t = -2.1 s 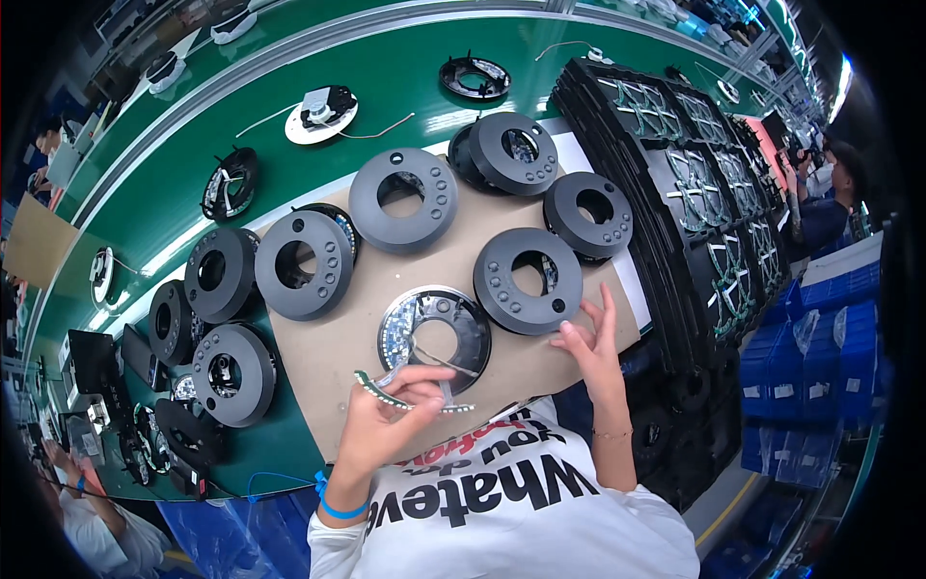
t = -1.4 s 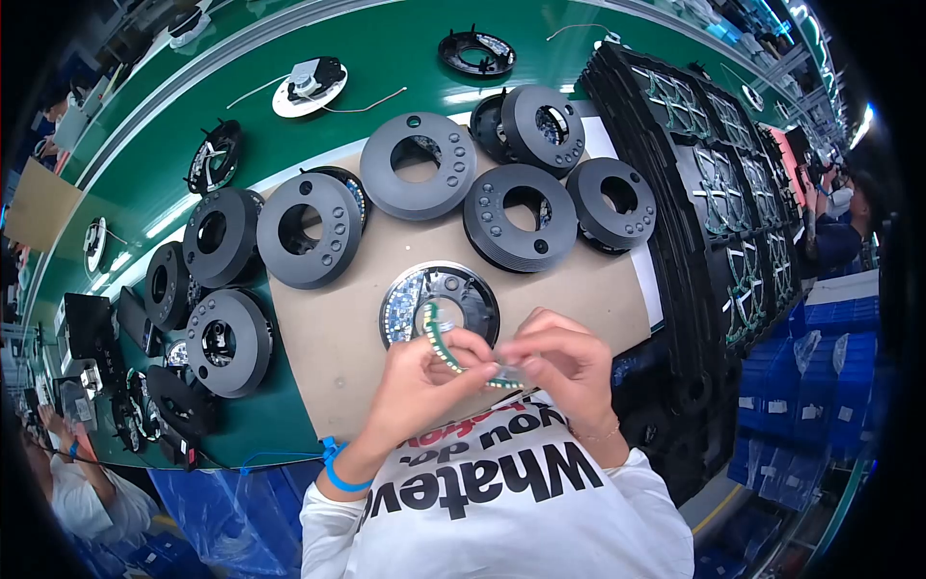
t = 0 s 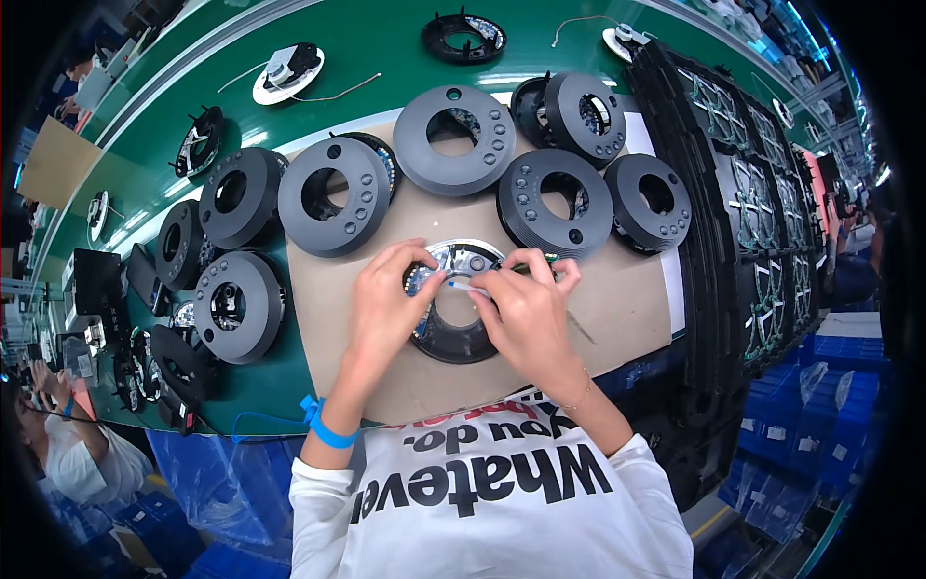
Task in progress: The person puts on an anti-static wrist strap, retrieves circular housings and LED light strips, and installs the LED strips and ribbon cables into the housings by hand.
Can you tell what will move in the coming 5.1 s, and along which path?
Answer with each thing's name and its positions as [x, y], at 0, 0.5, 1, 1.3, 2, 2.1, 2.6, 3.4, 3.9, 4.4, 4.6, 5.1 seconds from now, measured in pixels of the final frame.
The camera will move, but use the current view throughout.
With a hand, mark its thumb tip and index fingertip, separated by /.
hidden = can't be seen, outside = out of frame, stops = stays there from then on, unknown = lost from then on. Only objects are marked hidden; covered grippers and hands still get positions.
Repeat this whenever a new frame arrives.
black ring housing with circuit board: [457, 301] [464, 312] [471, 319] [470, 325] stops
curved green LED strip with ribbon cable: [543, 269] [527, 264] [531, 261] [521, 261] [519, 266] [521, 267] [513, 264] [509, 260] [507, 258] [503, 259] [503, 259] [480, 257]
left hand: [436, 273]/[426, 261] [445, 284]/[435, 279] [443, 292]/[435, 273] [447, 297]/[437, 283] [447, 297]/[441, 288] [448, 297]/[442, 289] [442, 296]/[439, 272] [444, 298]/[443, 272] [446, 299]/[440, 272] [448, 302]/[441, 274] [449, 305]/[447, 273] [435, 290]/[432, 254]
right hand: [479, 297]/[481, 289] [481, 293]/[472, 275] [481, 297]/[476, 285] [478, 310]/[475, 302] [481, 321]/[482, 314] [479, 315]/[480, 308] [473, 314]/[475, 311] [476, 312]/[479, 311] [480, 314]/[478, 312] [478, 317]/[474, 312] [471, 313]/[472, 313] [471, 297]/[476, 288]

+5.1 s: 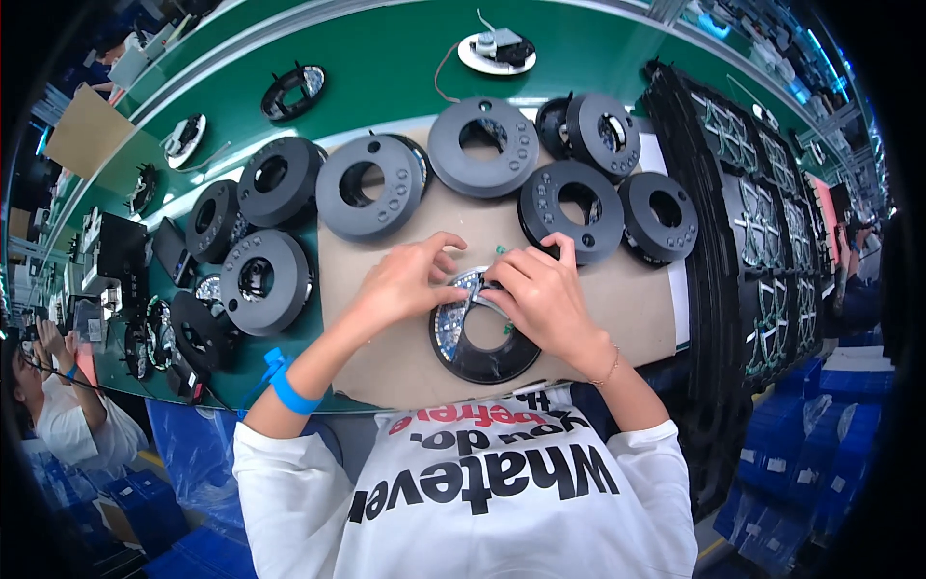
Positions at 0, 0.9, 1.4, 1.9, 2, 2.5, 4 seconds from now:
black ring housing with circuit board: [486, 324] [582, 23] [566, 62] stops
black ring housing with circuit board: [292, 93] [275, 101] [429, 210] [460, 270] [462, 268] [484, 268] [460, 270]
curved green LED strip with ribbon cable: [503, 256] [599, 25] [584, 67] stops
curved green LED strip with ribbon cable: hidden hidden hidden [739, 209] [740, 209] [745, 140] [565, 284]
left hand: [459, 284]/[459, 250] [268, 110]/[266, 110] [350, 300]/[375, 274] [453, 325]/[453, 319] [460, 324]/[460, 316] [519, 283]/[527, 262] [475, 323]/[468, 303]
right hand: [492, 292]/[497, 283] [592, 3]/[590, 3] [582, 52]/[580, 47] [747, 203]/[746, 195] [747, 201]/[747, 195] [772, 152]/[771, 148] [557, 265]/[563, 255]

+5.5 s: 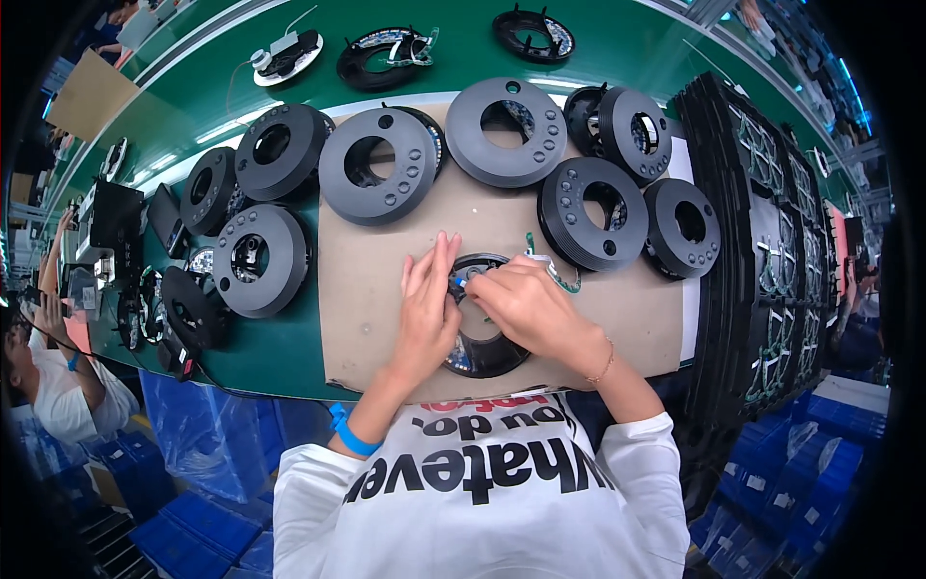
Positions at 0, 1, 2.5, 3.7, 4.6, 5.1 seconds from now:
curved green LED strip with ribbon cable: [551, 272] [556, 293] stops
left hand: [444, 300]/[443, 231] [439, 301]/[420, 275] [427, 308]/[427, 277] [438, 308]/[436, 295] [432, 308]/[426, 278] [434, 306]/[429, 282]
right hand: [481, 300]/[481, 294] [488, 317]/[478, 299] [491, 317]/[485, 307] [481, 316]/[476, 308] [479, 307]/[478, 301] [470, 304]/[472, 300]

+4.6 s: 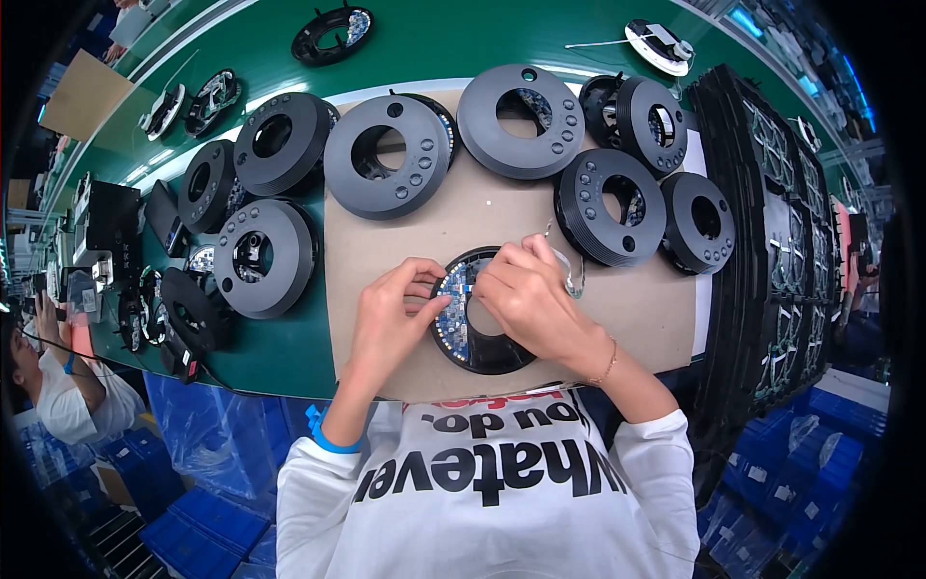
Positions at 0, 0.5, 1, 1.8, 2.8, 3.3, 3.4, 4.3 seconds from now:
black ring housing with circuit board: [488, 310] [488, 309] [487, 309] [489, 306] outside [313, 34] stops
black ring housing with circuit board: [331, 35] [331, 35] [331, 35] [331, 35] [331, 35] [331, 35] [127, 107] [502, 290]
curved green LED strip with ribbon cable: [572, 278] [570, 281] [569, 281] [558, 254] [436, 9] [331, 32] [309, 40] [309, 40]
left hand: [444, 302]/[438, 272] [447, 300]/[441, 275] [445, 303]/[447, 280] [452, 348]/[461, 288] [406, 316]/[408, 292] [448, 333]/[436, 286] [448, 335]/[436, 292] [457, 323]/[454, 268]
right hand: [493, 302]/[492, 296] [484, 298]/[486, 294] [482, 297]/[483, 294] [485, 293]/[488, 288] outside [345, 9]/[340, 8] [249, 83]/[222, 81] [561, 238]/[567, 210]

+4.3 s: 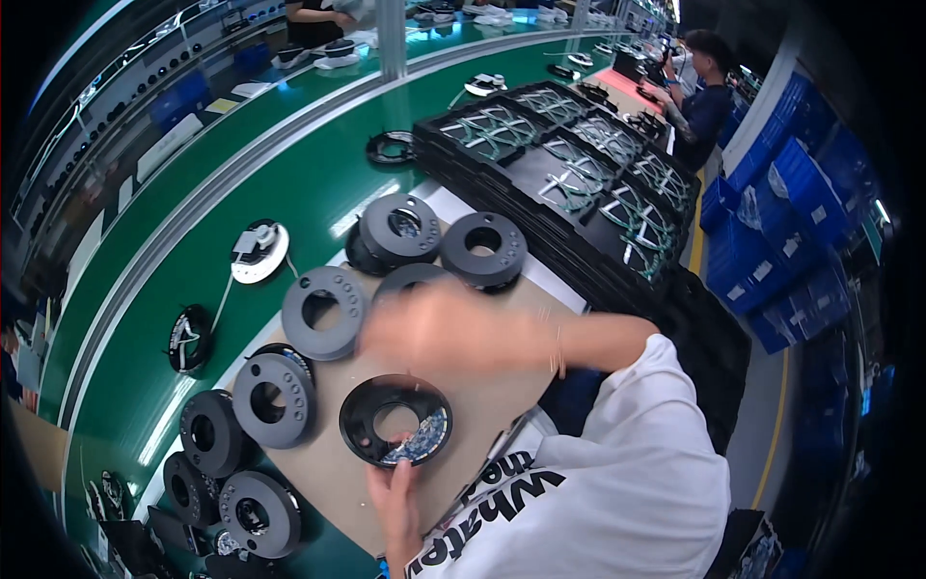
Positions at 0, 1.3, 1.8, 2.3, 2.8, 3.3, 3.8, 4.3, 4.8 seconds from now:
black ring housing with circuit board: [395, 421] [394, 435] [394, 435] [394, 435] [394, 435] [403, 436] [418, 448] stops
curved green LED strip with ribbon cable: [567, 191] [455, 315] [451, 413] [454, 406] [425, 394] [483, 375] [403, 375] stops
left hand: [407, 462]/[378, 432] [391, 440]/[376, 409] [451, 436]/[440, 410] [430, 421]/[425, 413] [421, 414]/[410, 405] [407, 459]/[342, 449] [392, 446]/[360, 421] [394, 445]/[373, 420] [374, 453]/[364, 440]
right hand: [400, 361]/[387, 344] [489, 282]/[488, 290] [474, 396]/[467, 409] [470, 410]/[462, 405] [425, 400]/[416, 392] [445, 390]/[443, 384] [405, 444]/[401, 436] stops

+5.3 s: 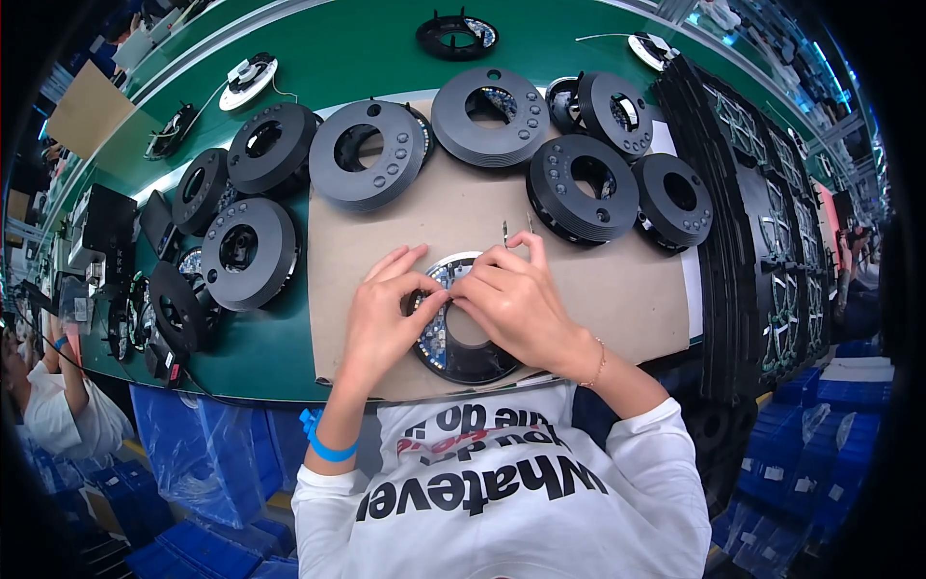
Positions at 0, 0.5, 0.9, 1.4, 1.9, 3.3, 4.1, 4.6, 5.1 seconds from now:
black ring housing with circuit board: [470, 318] [470, 318] [471, 317] [472, 316] [471, 315] [485, 202] [445, 55] stops
black ring housing with circuit board: [456, 38] [456, 38] [456, 38] [456, 38] [456, 38] [306, 64] outside [548, 270] [493, 298]
curved green LED strip with ribbon cable: [509, 239] [508, 237] [509, 233] [503, 232] [500, 229] [523, 181] [464, 59] stops
curved green LED strip with ribbon cable: hidden hidden hidden hidden hidden hidden [775, 228] [760, 203] [776, 104]
left hand: [438, 297]/[431, 287] [426, 308]/[424, 277] [427, 308]/[428, 280] [427, 307]/[429, 284] [425, 308]/[429, 284] [342, 80]/[328, 46] [336, 60]/[343, 23] [439, 333]/[468, 312] [423, 354]/[447, 337]
right hand: [465, 301]/[468, 293] [467, 303]/[469, 298] [466, 300]/[466, 295] [465, 301]/[462, 296] [465, 300]/[462, 295] [501, 115]/[501, 110] [536, 26]/[536, 24] [753, 190]/[763, 186] [786, 85]/[774, 81]

